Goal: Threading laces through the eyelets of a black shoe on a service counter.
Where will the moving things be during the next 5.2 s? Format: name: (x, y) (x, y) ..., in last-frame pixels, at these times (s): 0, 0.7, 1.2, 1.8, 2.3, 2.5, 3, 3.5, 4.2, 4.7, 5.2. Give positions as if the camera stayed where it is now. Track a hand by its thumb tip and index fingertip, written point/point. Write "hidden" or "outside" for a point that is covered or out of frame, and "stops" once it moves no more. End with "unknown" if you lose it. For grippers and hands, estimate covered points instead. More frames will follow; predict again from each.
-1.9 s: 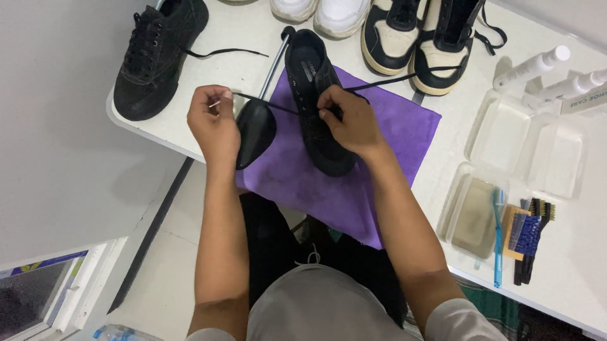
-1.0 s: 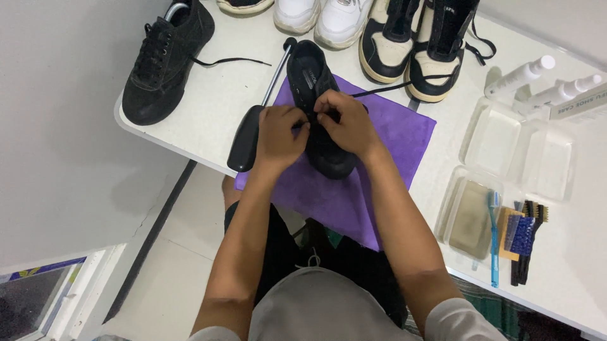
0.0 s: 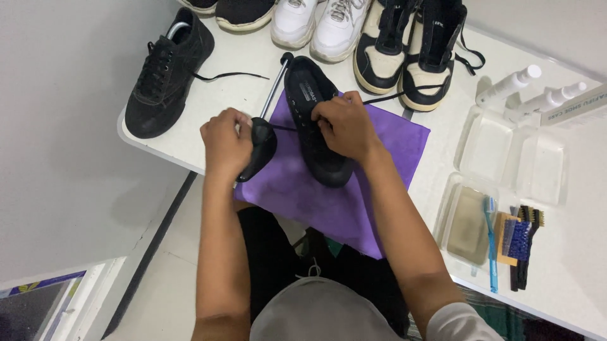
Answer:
black shoelace: (296, 130) (299, 131) (293, 130) (312, 132) (297, 125) (299, 126) (317, 129) (320, 135) (317, 135) (314, 133) (312, 132)
left hand: (247, 123)/(250, 126) (285, 130)/(287, 134) (217, 115)/(222, 120) (309, 133)/(304, 137) (255, 108)/(254, 114) (235, 102)/(240, 111) (292, 126)/(289, 122) (306, 133)/(304, 134) (300, 131)/(301, 133) (305, 132)/(305, 134) (306, 132)/(304, 135)
right hand: (319, 122)/(317, 120) (323, 120)/(317, 120) (319, 126)/(323, 133) (316, 124)/(325, 133) (319, 117)/(325, 132) (319, 121)/(323, 132) (331, 114)/(328, 113) (334, 139)/(336, 134) (327, 136)/(327, 132) (321, 129)/(321, 131) (316, 132)/(320, 131)

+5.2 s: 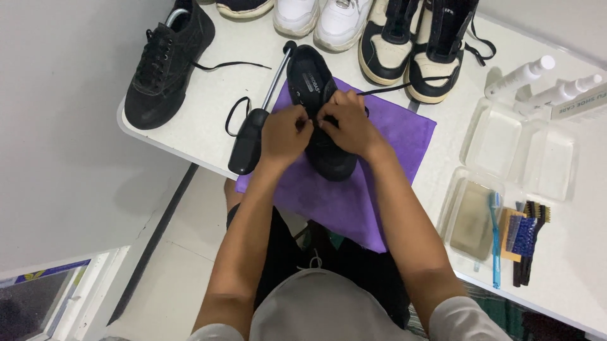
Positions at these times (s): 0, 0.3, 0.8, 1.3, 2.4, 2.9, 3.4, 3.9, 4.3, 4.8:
black low-top shoe: (316, 112) (316, 110) (315, 112) (316, 111) (321, 112) (321, 112) (323, 112) (331, 117) stops
black shoelace: (315, 122) (313, 122) (312, 122) (314, 120) (320, 124) (322, 121) (322, 119) (332, 114) (336, 114) (336, 117)
left hand: (309, 122)/(307, 126) (305, 120)/(305, 125) (304, 121)/(306, 133) (304, 115)/(308, 118) (311, 121)/(310, 122) (312, 123)/(310, 123) (311, 123)/(309, 119) (328, 119)/(329, 121) (331, 122)/(328, 121) (332, 122)/(327, 121)
right hand: (319, 122)/(323, 122) (316, 124)/(320, 119) (318, 124)/(319, 124) (319, 122)/(319, 122) (331, 124)/(328, 119) (338, 107)/(338, 112) (340, 108)/(331, 108) (344, 107)/(333, 108) (340, 114)/(336, 99) (340, 120)/(341, 96)

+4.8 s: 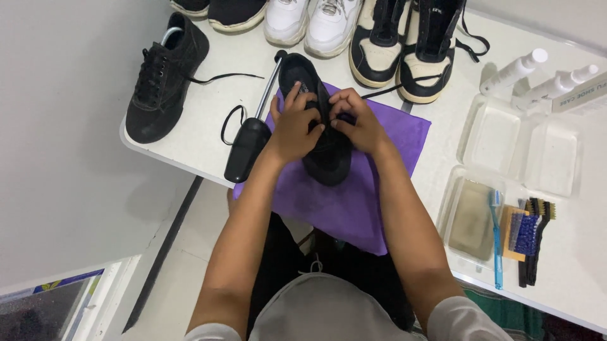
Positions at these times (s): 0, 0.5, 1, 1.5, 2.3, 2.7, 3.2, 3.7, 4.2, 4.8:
black low-top shoe: (324, 120) (324, 121) (322, 120) (322, 120) (318, 119) (315, 118) stops
black shoelace: (328, 121) (330, 121) (332, 117) (332, 114) (333, 115) (318, 127) (316, 128) (315, 129) (309, 129) (309, 128)
left hand: (324, 126)/(320, 126) (319, 128)/(319, 129) (308, 125)/(314, 129) (310, 125)/(314, 129) (303, 128)/(308, 109) (302, 128)/(297, 126) (299, 127)/(302, 130) (298, 128)/(301, 131) (301, 121)/(302, 125) (329, 144)/(319, 145)
right hand: (332, 124)/(331, 101) (334, 117)/(338, 99) (336, 114)/(338, 100) (333, 111)/(336, 102) (336, 112)/(337, 104) (332, 112)/(330, 110) (329, 113)/(332, 121) stops

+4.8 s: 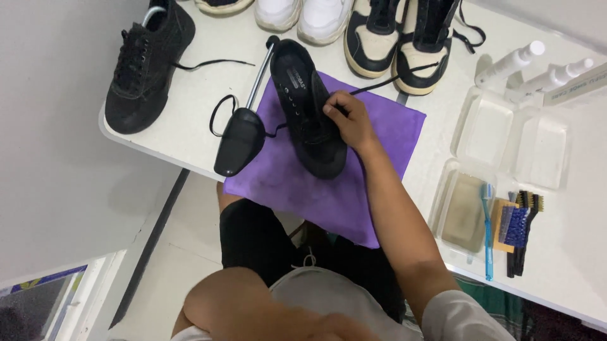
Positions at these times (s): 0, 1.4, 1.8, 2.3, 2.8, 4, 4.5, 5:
black low-top shoe: (308, 108) (309, 112) (309, 111) (309, 111) (308, 112) (290, 118) stops
black shoelace: (308, 123) (297, 128) (280, 124) (224, 139) (267, 156) (271, 161) (295, 144) (295, 133)
left hand: (330, 141)/(319, 142) (294, 127)/(290, 129) (225, 117)/(230, 132) (69, 172)/(92, 183) (214, 164)/(218, 165) (272, 145)/(269, 149) (277, 147)/(275, 156) (275, 151)/(268, 155)
right hand: (324, 103)/(327, 111) (327, 106)/(328, 113) (328, 104)/(329, 113) (329, 106)/(333, 114) (328, 105)/(329, 113) (285, 165)/(271, 167) (299, 137)/(298, 131) (318, 108)/(320, 108)

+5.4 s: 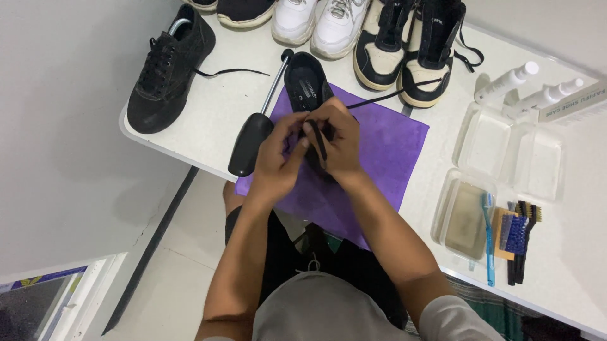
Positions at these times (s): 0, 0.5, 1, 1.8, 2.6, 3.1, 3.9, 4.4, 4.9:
black low-top shoe: (310, 102) (310, 102) (310, 102) (332, 107) (326, 106) (328, 110) (328, 112) stops
black shoelace: (313, 130) (311, 129) (316, 120) (319, 114) (325, 119) (328, 118) stops
left hand: (304, 139)/(308, 115) (290, 138)/(298, 138) (311, 126)/(317, 115) (310, 119)/(312, 117) (322, 117)/(324, 117) (324, 117)/(327, 118) (324, 117)/(326, 121) (324, 118)/(326, 121) (327, 116)/(331, 117)
right hand: (302, 121)/(306, 123) (327, 103)/(327, 110) (315, 118)/(319, 121) (341, 104)/(333, 106) (329, 117)/(331, 116) (332, 117)/(332, 117) (334, 119)/(333, 117) (334, 117)/(334, 116) (336, 115)/(333, 110)

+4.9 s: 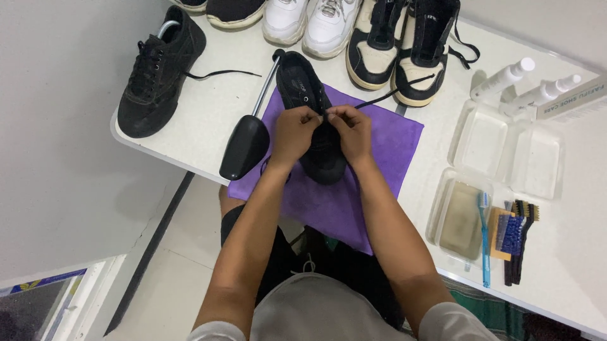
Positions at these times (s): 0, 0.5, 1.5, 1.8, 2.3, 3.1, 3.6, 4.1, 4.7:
black shoelace: (324, 116) (326, 114) (323, 116) (322, 117) (316, 117) (284, 120) (287, 116) (287, 113) (287, 104)
left hand: (319, 116)/(323, 117) (319, 116)/(322, 118) (309, 116)/(314, 124) (308, 117)/(313, 125) (288, 124)/(293, 130) (238, 120)/(248, 135) (240, 120)/(246, 132) (246, 120)/(256, 124) (256, 106)/(266, 109)
right hand: (329, 115)/(326, 110) (338, 107)/(333, 106) (341, 103)/(339, 104) (331, 107)/(334, 99) (341, 103)/(338, 101) (338, 103)/(341, 97) (353, 80)/(359, 71) (332, 108)/(334, 108) (345, 95)/(341, 103)

